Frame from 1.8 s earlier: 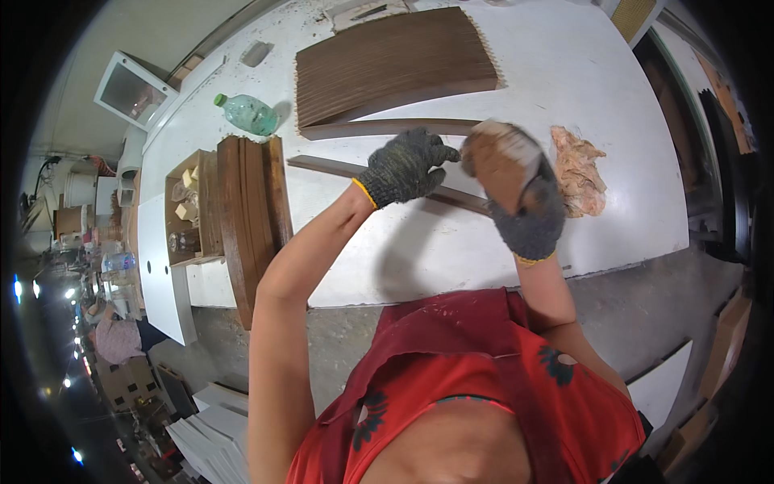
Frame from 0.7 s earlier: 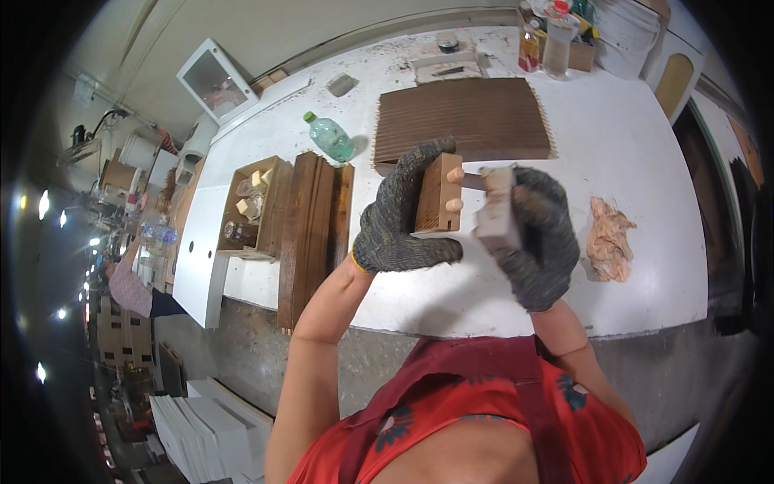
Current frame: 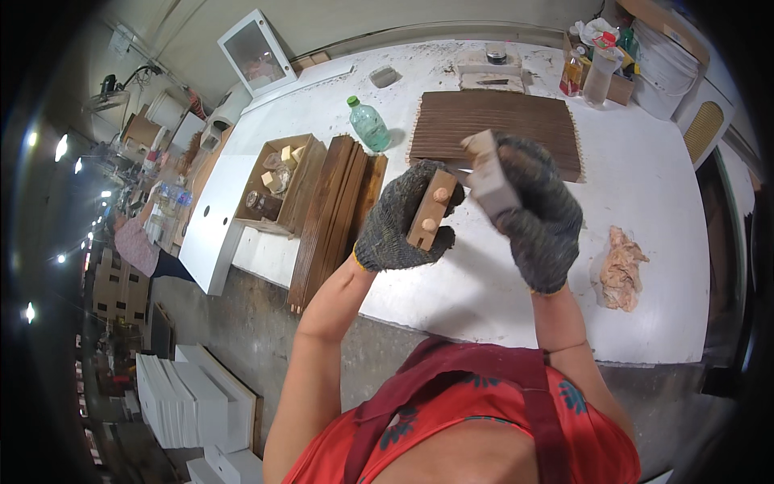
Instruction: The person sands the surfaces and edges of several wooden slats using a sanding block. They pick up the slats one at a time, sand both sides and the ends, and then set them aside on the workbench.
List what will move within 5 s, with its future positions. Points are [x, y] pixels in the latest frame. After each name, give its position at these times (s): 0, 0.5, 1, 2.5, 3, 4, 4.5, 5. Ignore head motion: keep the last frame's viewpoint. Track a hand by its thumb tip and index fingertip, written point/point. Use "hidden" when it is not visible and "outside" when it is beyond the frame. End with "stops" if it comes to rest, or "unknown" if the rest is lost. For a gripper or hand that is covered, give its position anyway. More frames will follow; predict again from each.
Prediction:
sanding block: [489, 174] [472, 221] [466, 276] [426, 163] [402, 205] [277, 147] [411, 236] [480, 219]
brown wooden slat with dowels: [432, 211] [438, 228] [407, 177] [400, 177] [404, 172] [419, 256] [340, 174] [372, 173]
left hand: [450, 237]/[446, 181] [454, 254]/[451, 185] [423, 238]/[404, 143] [417, 195]/[404, 158] [415, 218]/[404, 176] [338, 189]/[352, 159] [295, 153]/[309, 129] [339, 148]/[324, 119]
right hand: [484, 217]/[498, 153] [459, 273]/[471, 217] [472, 323]/[469, 258] [424, 205]/[438, 148] [410, 251]/[408, 200] [316, 182]/[288, 142] [421, 258]/[412, 233] [487, 234]/[486, 208]

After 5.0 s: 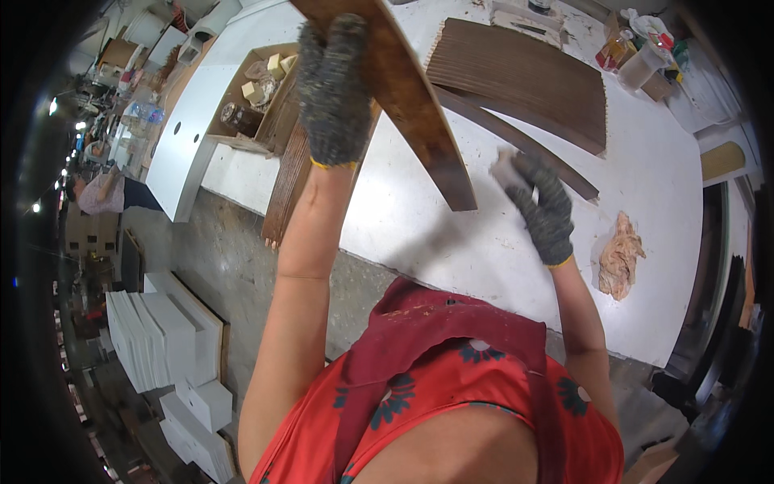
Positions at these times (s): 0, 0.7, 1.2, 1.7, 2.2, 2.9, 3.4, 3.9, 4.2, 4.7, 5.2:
sanding block: [507, 171] [468, 87] [477, 215] [545, 249] [495, 265] [529, 264] [538, 260] [501, 214] [481, 236] [544, 244] [516, 244]
brown wooden slat with dowels: [399, 91] [436, 89] [443, 101] [476, 167] [478, 169] [478, 172] [476, 172] [448, 144] [443, 150] [432, 169] [357, 158]
left hand: [362, 52]/[345, 14] [400, 39]/[409, 10] [440, 48]/[430, 22] [477, 157]/[485, 164] [479, 152]/[488, 153] [480, 149]/[490, 152] [473, 142]/[489, 148] [447, 126]/[465, 118] [455, 117]/[469, 101] [432, 170]/[442, 168] [343, 170]/[340, 156]
right hand: [510, 189]/[517, 161] [477, 114]/[476, 80] [485, 233]/[476, 217] [556, 254]/[550, 235] [493, 282]/[488, 259] [517, 286]/[518, 264] [528, 283]/[527, 260] [486, 249]/[506, 215] [462, 264]/[468, 238] [537, 259]/[552, 237] [514, 257]/[523, 234]

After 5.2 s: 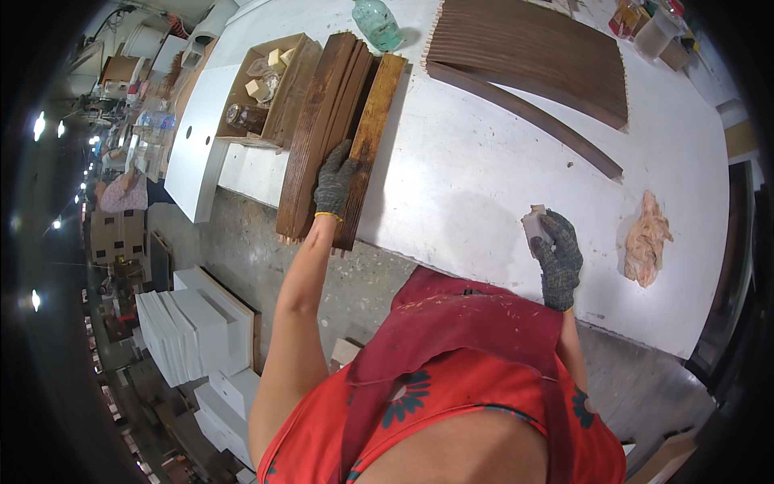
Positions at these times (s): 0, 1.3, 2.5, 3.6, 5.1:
sanding block: [536, 229] [559, 233] [539, 227] [549, 227] [665, 188]
brown wooden slat with dowels: [368, 145] [366, 140] [333, 168] [421, 136] [421, 136]
brown wooden slat with dowels: [532, 115] [532, 115] [532, 115] [532, 115] [538, 73]
left hand: [354, 159]/[350, 144] [384, 214]/[365, 191] [353, 248]/[349, 243] [351, 253]/[349, 246] [555, 106]/[561, 78]
right hand: [534, 243]/[543, 219] [563, 238]/[564, 221] [539, 231]/[543, 215] [549, 228]/[550, 212] [669, 226]/[666, 169]

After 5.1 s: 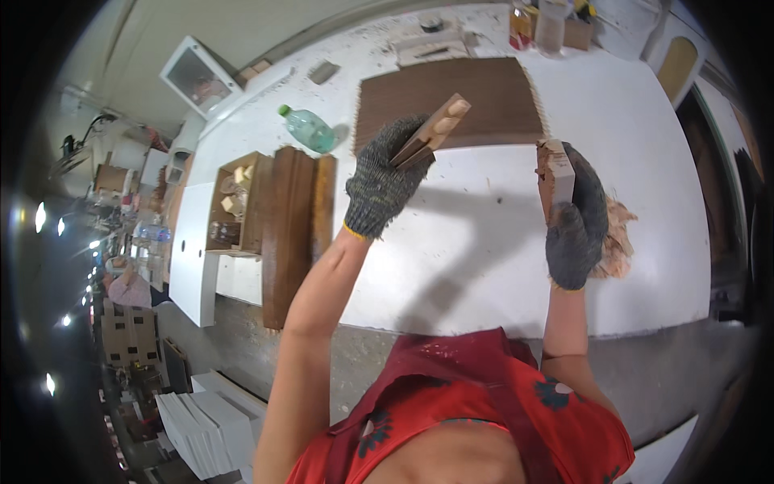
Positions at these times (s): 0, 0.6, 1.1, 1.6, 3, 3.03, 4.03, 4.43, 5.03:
sanding block: [554, 179] [350, 184] [333, 207] [414, 135] [292, 226] [291, 225] [182, 210] [187, 217] [402, 259]
brown wooden slat with dowels: [429, 133] [363, 147] [347, 179] [324, 166] [315, 172] [316, 170] [354, 238] [354, 239] [284, 213]
left hand: [432, 162]/[429, 134] [377, 189]/[355, 161] [364, 206]/[342, 178] [353, 215]/[323, 158] [338, 226]/[319, 196] [335, 224]/[320, 195] [268, 226]/[264, 198] [298, 222]/[261, 199] [209, 221]/[221, 194]
right hand: [566, 214]/[556, 158] [349, 235]/[356, 191] [348, 253]/[338, 211] [417, 155]/[428, 110] [307, 274]/[296, 238] [305, 275]/[294, 240] [217, 244]/[175, 198] [231, 240]/[189, 205] [414, 272]/[400, 260]

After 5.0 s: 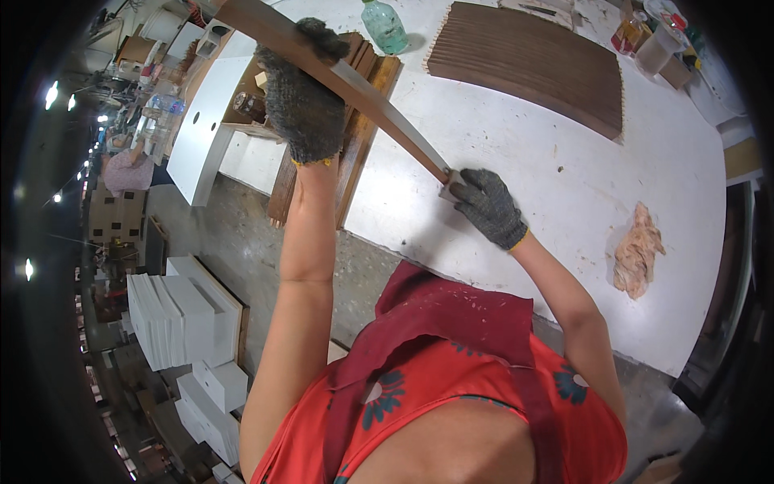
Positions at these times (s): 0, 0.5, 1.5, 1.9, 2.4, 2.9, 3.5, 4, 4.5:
sanding block: [452, 186] [508, 135] [471, 167] [479, 182] [550, 232] [494, 236] [500, 242] [546, 243] [500, 237]
brown wooden slat with dowels: [351, 87] [392, 57] [404, 71] [435, 83] [481, 146] [491, 151] [491, 154] [484, 156] [482, 157]
left hand: [269, 59]/[298, 33] [357, 27]/[346, 3] [351, 29]/[350, 6] [407, 25]/[409, 13] [468, 130]/[490, 138] [483, 130]/[502, 137] [485, 130]/[501, 138] [478, 125]/[502, 132] [477, 128]/[498, 134]
right hand: [459, 205]/[452, 187] [516, 153]/[515, 119] [475, 184]/[467, 168] [484, 196]/[479, 187] [565, 237]/[556, 219] [489, 256]/[481, 242] [497, 263]/[488, 251] [544, 254]/[540, 239] [492, 260]/[500, 232]

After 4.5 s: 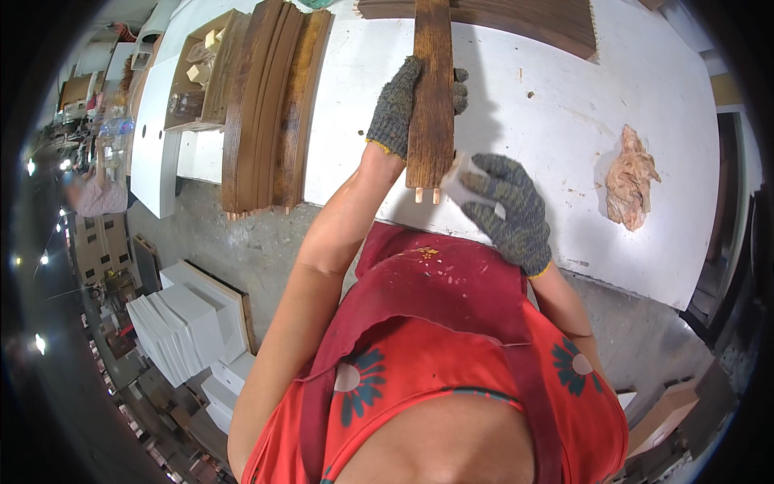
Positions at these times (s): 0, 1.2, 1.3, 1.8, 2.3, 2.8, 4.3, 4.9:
sanding block: [467, 183] [471, 143] [472, 185] [508, 175] [454, 87] outside outside [497, 156]
brown wooden slat with dowels: [432, 94] [442, 96] [441, 97] [443, 93] [440, 82] [438, 82] [442, 76] [411, 85]
left hand: [418, 63]/[446, 66] [429, 71]/[453, 79] [428, 74]/[455, 82] [430, 71]/[457, 79] [419, 92]/[434, 91] [420, 123]/[418, 104] [444, 126]/[429, 108] [378, 49]/[436, 59]
right hand: [463, 210]/[465, 177] [473, 169]/[470, 146] [471, 208]/[465, 187] [509, 198]/[517, 165] [463, 105]/[452, 88] outside outside [501, 176]/[509, 142]

